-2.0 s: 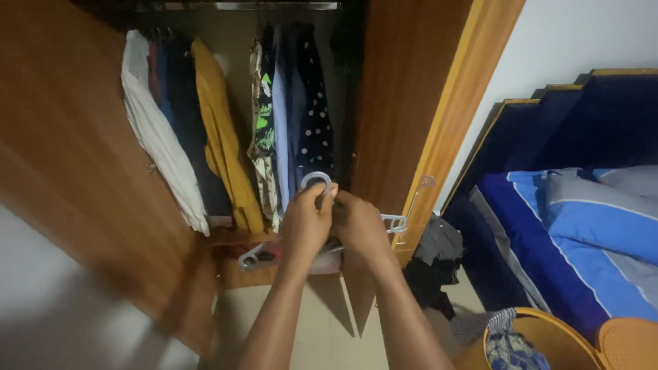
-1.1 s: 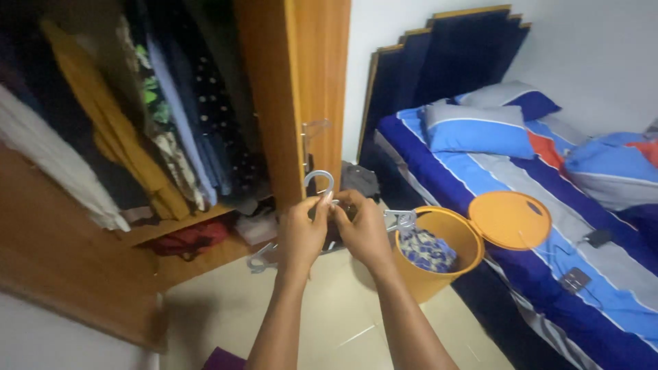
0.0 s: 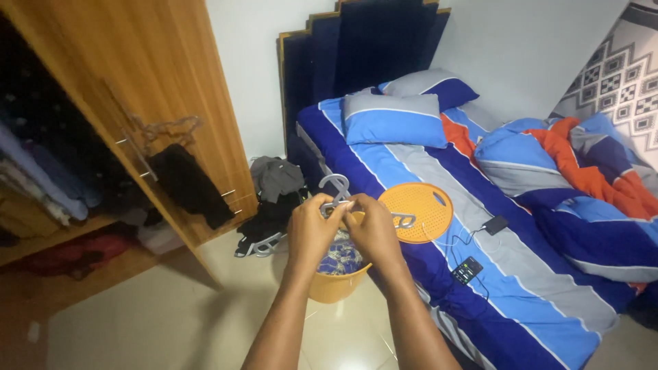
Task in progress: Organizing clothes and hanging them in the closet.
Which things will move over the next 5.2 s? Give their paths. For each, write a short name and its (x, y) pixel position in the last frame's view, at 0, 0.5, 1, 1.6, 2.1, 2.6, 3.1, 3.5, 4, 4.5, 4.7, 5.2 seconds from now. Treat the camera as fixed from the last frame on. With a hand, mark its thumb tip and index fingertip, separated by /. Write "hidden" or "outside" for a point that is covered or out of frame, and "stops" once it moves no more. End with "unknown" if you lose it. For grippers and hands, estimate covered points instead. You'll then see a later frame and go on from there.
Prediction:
grey plastic hanger: (337, 218) (359, 187) (382, 181) (384, 225) (396, 225) stops
blue and cream patterned garment: (340, 257) (340, 257) (340, 257) (340, 257) (347, 251) (353, 251) (336, 224) (342, 229) (334, 234) (330, 214) (333, 222) (336, 220)
left hand: (348, 203)/(336, 208) (366, 174)/(358, 173) (372, 175)/(368, 171) (354, 209)/(353, 206) (339, 221)/(338, 220) (334, 224)/(334, 222) (314, 191)/(326, 205) (328, 210)/(332, 204) (296, 194)/(319, 202) (294, 192)/(307, 181) (293, 200)/(304, 191) (264, 241)/(272, 236)
right hand: (345, 211)/(349, 201) (367, 180)/(376, 180) (389, 183)/(389, 178) (392, 223)/(399, 217) (318, 269)/(321, 255) (324, 267)/(330, 257) (350, 206)/(344, 202) (369, 203)/(349, 200) (351, 216)/(345, 224) (346, 233)/(334, 243) (353, 214)/(334, 216) (361, 192)/(351, 188)

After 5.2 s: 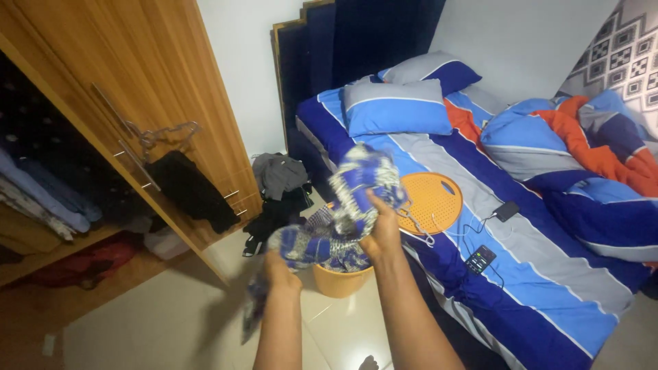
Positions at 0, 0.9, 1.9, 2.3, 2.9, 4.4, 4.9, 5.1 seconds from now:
blue and cream patterned garment: (344, 221) (345, 225) (354, 253) (355, 257) (351, 248) (379, 189) (386, 186) (382, 183)
left hand: (268, 244)/(276, 238) (314, 218)/(321, 211) (318, 211)/(335, 205) (334, 199)/(345, 199) (357, 189)/(363, 173) (346, 169)/(337, 156) (369, 192)/(367, 171) (375, 168)/(374, 167)
right hand: (371, 191)/(359, 186) (370, 220)/(367, 204) (366, 221)/(350, 207) (351, 227)/(346, 210) (352, 235)/(350, 233) (389, 166)/(378, 165) (402, 195)/(393, 191) (403, 193)/(394, 190)

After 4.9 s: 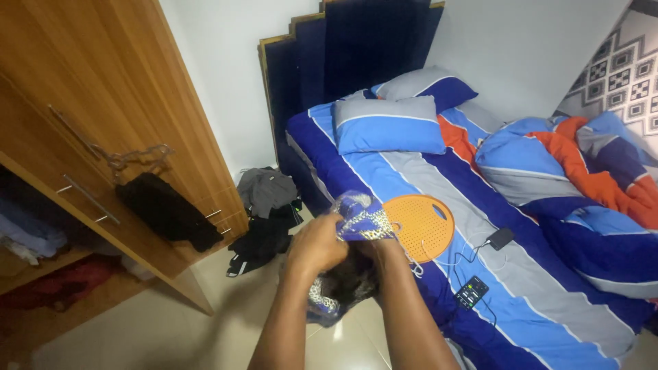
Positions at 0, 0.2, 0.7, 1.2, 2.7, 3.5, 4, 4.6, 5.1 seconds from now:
blue and cream patterned garment: (352, 247) (346, 247) (356, 240) (334, 231) (334, 249) (330, 264) (324, 267) (327, 265) (322, 248)
left hand: (342, 239)/(340, 213) (347, 215)/(347, 211) (340, 217)/(339, 206) (340, 239)/(332, 214) (326, 204)/(323, 199) (316, 201)/(315, 209) (348, 227)/(338, 236) (305, 217)/(309, 200) (322, 210)/(320, 218)
right hand: (384, 230)/(374, 225) (384, 229)/(375, 224) (349, 217)/(343, 211) (350, 221)/(344, 212) (338, 212)/(331, 210) (363, 216)/(365, 213) (330, 226)/(324, 220) (342, 243)/(337, 229) (347, 207)/(342, 208)

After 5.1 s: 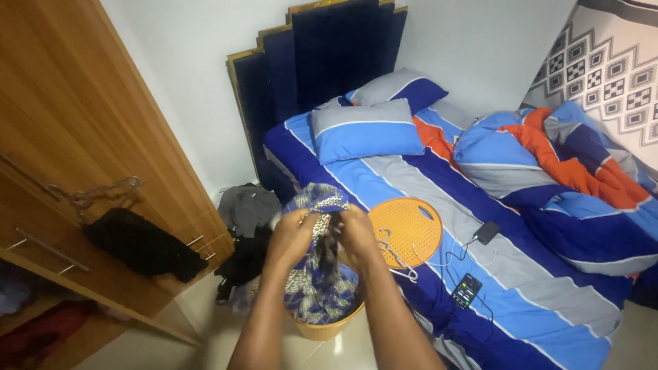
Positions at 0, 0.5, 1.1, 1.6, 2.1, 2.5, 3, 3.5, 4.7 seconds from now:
blue and cream patterned garment: (319, 252) (299, 257) (283, 251) (297, 240) (318, 265) (311, 269) (319, 231) (312, 286) (303, 298)
left hand: (316, 213)/(314, 222) (277, 204)/(288, 219) (271, 205)/(276, 205) (351, 266)/(361, 267) (323, 223)/(331, 226) (287, 196)/(292, 200) (268, 247)/(259, 225) (287, 227)/(296, 228) (297, 225)/(301, 233)
right hand: (339, 208)/(334, 210) (318, 254)/(323, 258) (303, 248)/(290, 241) (325, 226)/(313, 226) (326, 216)/(321, 215) (316, 264)/(323, 253) (380, 173)/(367, 183) (337, 240)/(356, 234) (316, 263)/(309, 264)

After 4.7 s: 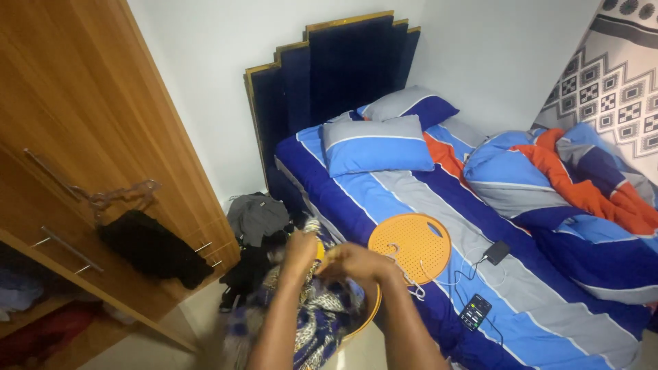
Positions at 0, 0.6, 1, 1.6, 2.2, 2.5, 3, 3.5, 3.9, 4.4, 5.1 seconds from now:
blue and cream patterned garment: (314, 306) (334, 233) (343, 255) (327, 274) (304, 241) (330, 255) (328, 271) (318, 240) (320, 253) (348, 254) (324, 246)
left hand: (311, 233)/(313, 241) (337, 241)/(331, 218) (345, 222)/(341, 229) (307, 207)/(307, 213) (354, 244)/(337, 246) (356, 255)/(352, 254) (303, 211)/(302, 218) (300, 202)/(309, 206) (320, 196)/(323, 191) (355, 269)/(350, 257) (325, 221)/(319, 198)
right hand: (329, 272)/(322, 272) (343, 220)/(336, 218) (342, 225)/(335, 225) (333, 222)/(344, 234) (339, 230)/(331, 229) (346, 217)/(334, 213) (331, 217)/(320, 218) (364, 210)/(384, 206) (329, 245)/(348, 204) (352, 184)/(344, 194) (331, 262)/(348, 259)

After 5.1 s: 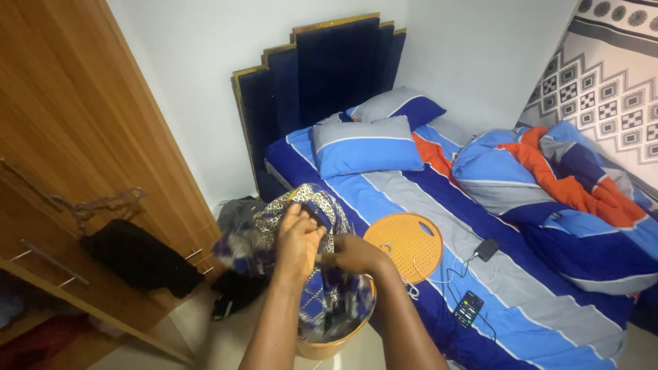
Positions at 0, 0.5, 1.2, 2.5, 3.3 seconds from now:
blue and cream patterned garment: (314, 247) (295, 241) (327, 266) (308, 268) (312, 271)
left hand: (313, 222)/(307, 200) (305, 240)/(297, 231) (295, 236)/(296, 244) (304, 213)/(305, 211) (292, 226)/(291, 227)
right hand: (321, 263)/(337, 259) (361, 193)/(343, 198) (360, 208)/(358, 202) (336, 243)/(341, 217) (324, 236)/(326, 214)

